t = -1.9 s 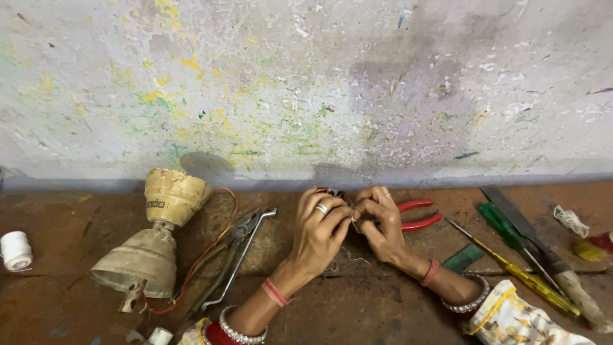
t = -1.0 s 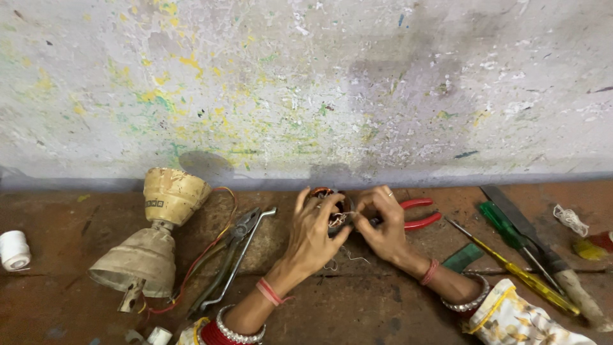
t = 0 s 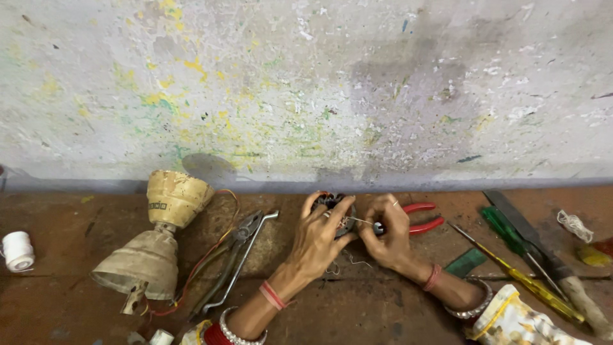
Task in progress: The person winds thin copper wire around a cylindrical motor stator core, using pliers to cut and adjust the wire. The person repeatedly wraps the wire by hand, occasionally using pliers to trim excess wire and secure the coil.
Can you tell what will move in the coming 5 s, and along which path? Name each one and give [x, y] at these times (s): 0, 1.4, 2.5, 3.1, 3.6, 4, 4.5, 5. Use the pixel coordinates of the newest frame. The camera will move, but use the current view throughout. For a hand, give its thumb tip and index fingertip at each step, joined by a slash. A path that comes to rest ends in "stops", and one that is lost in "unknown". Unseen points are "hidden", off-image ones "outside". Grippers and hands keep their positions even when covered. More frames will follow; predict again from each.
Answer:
thin white binding thread: [360, 220] [336, 198] hidden [345, 222] stops
left hand: [352, 234]/[351, 196] [327, 210]/[324, 210] [341, 227]/[345, 213] [339, 226]/[338, 227] [340, 235]/[341, 212] [345, 228]/[343, 216] [345, 230]/[342, 215] [340, 227]/[336, 225]
right hand: [364, 218]/[370, 214] [375, 213]/[381, 200] [347, 233]/[351, 226] [355, 223]/[358, 211] [352, 223]/[357, 217] [360, 213]/[359, 208] [355, 214]/[358, 208] [354, 226]/[360, 222]

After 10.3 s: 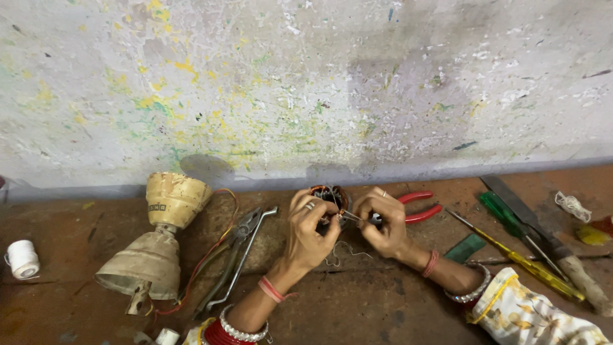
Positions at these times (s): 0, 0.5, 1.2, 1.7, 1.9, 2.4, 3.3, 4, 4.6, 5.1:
thin white binding thread: [351, 217] [345, 208] [352, 203] [343, 195] [345, 197] [343, 198] [346, 193] [335, 203] stops
left hand: [334, 217]/[334, 213] [333, 217]/[334, 209] [334, 217]/[335, 209] [338, 221]/[334, 209] [339, 218]/[336, 214] [341, 217]/[336, 213] [337, 228]/[332, 199] [338, 215]/[326, 203] [325, 206]/[325, 206] [321, 202]/[321, 199]
right hand: [366, 223]/[367, 221] [358, 201]/[354, 193] [364, 184]/[358, 179] [380, 163]/[372, 141] [367, 175]/[365, 161] [361, 205]/[351, 197] [344, 215]/[347, 210] [346, 204]/[347, 202] [343, 204]/[343, 195] [351, 202]/[349, 197]

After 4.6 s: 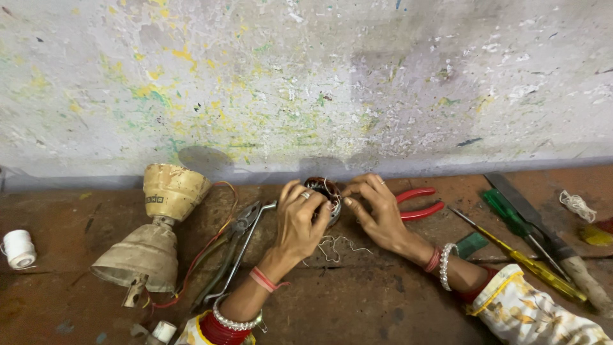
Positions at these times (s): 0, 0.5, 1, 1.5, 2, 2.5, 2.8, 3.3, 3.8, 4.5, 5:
thin white binding thread: [337, 198] [338, 197] [333, 197] [340, 189] [337, 193] [342, 192] [339, 195] [344, 191] [340, 193] [351, 190] [343, 193]
left hand: [326, 202]/[326, 203] [322, 198]/[322, 195] [324, 199]/[322, 200] [329, 202]/[327, 197] [329, 202]/[327, 199] [334, 204]/[330, 195] [334, 203]/[329, 196] [332, 205]/[330, 203] [327, 200]/[327, 199] [332, 191]/[330, 188] [331, 184]/[327, 182]
right hand: [345, 201]/[345, 192] [353, 198]/[351, 194] [339, 196]/[341, 190] [350, 185]/[347, 181] [345, 193]/[349, 194] [354, 187]/[350, 186] [347, 195]/[350, 197] [353, 183]/[351, 189] [350, 184]/[351, 195] [368, 168]/[362, 186] [356, 197]/[350, 191]

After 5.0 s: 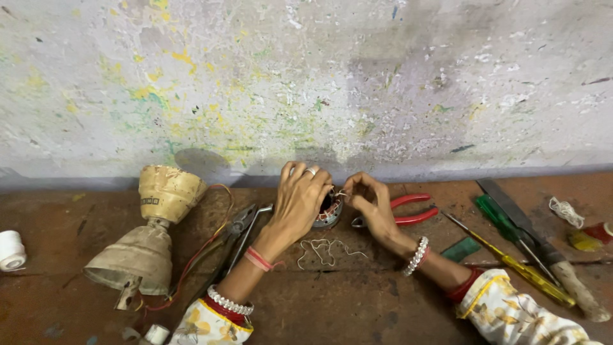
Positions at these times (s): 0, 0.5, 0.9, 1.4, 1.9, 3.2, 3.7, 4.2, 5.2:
left hand: [329, 184]/[325, 182] [338, 193]/[337, 188] [327, 190]/[324, 187] [318, 195]/[316, 192] [326, 196]/[326, 191] [329, 200]/[328, 192] [327, 197]/[329, 181] [314, 198]/[331, 198] [335, 205]/[333, 200]
right hand: [353, 197]/[348, 192] [350, 180]/[357, 171] [353, 179]/[351, 171] [343, 193]/[342, 186] [350, 188]/[346, 183] [349, 195]/[346, 194] [343, 191]/[341, 183] [349, 182]/[342, 181] [351, 183]/[354, 181]

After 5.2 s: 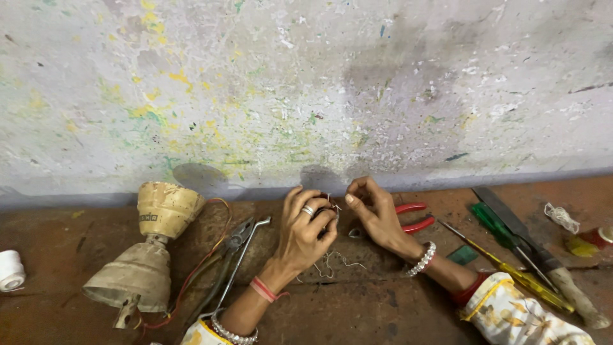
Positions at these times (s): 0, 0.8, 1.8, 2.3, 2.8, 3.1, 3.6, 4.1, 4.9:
red-handled cutting pliers: [401, 219] [401, 219] [393, 228] [388, 223] [383, 202] [383, 200] [379, 200] [382, 204] [381, 211]
left hand: [333, 220]/[331, 215] [333, 228]/[339, 222] [336, 218]/[336, 207] [343, 208]/[338, 202] [339, 207]/[337, 204] [341, 204]/[338, 201] [344, 205]/[341, 202] stops
right hand: [348, 197]/[351, 194] [343, 206]/[347, 210] [425, 227]/[377, 201] [393, 231]/[392, 207] [394, 204]/[382, 187] [387, 208]/[380, 184] [383, 208]/[373, 185] [379, 208]/[374, 192] [379, 221]/[375, 202]

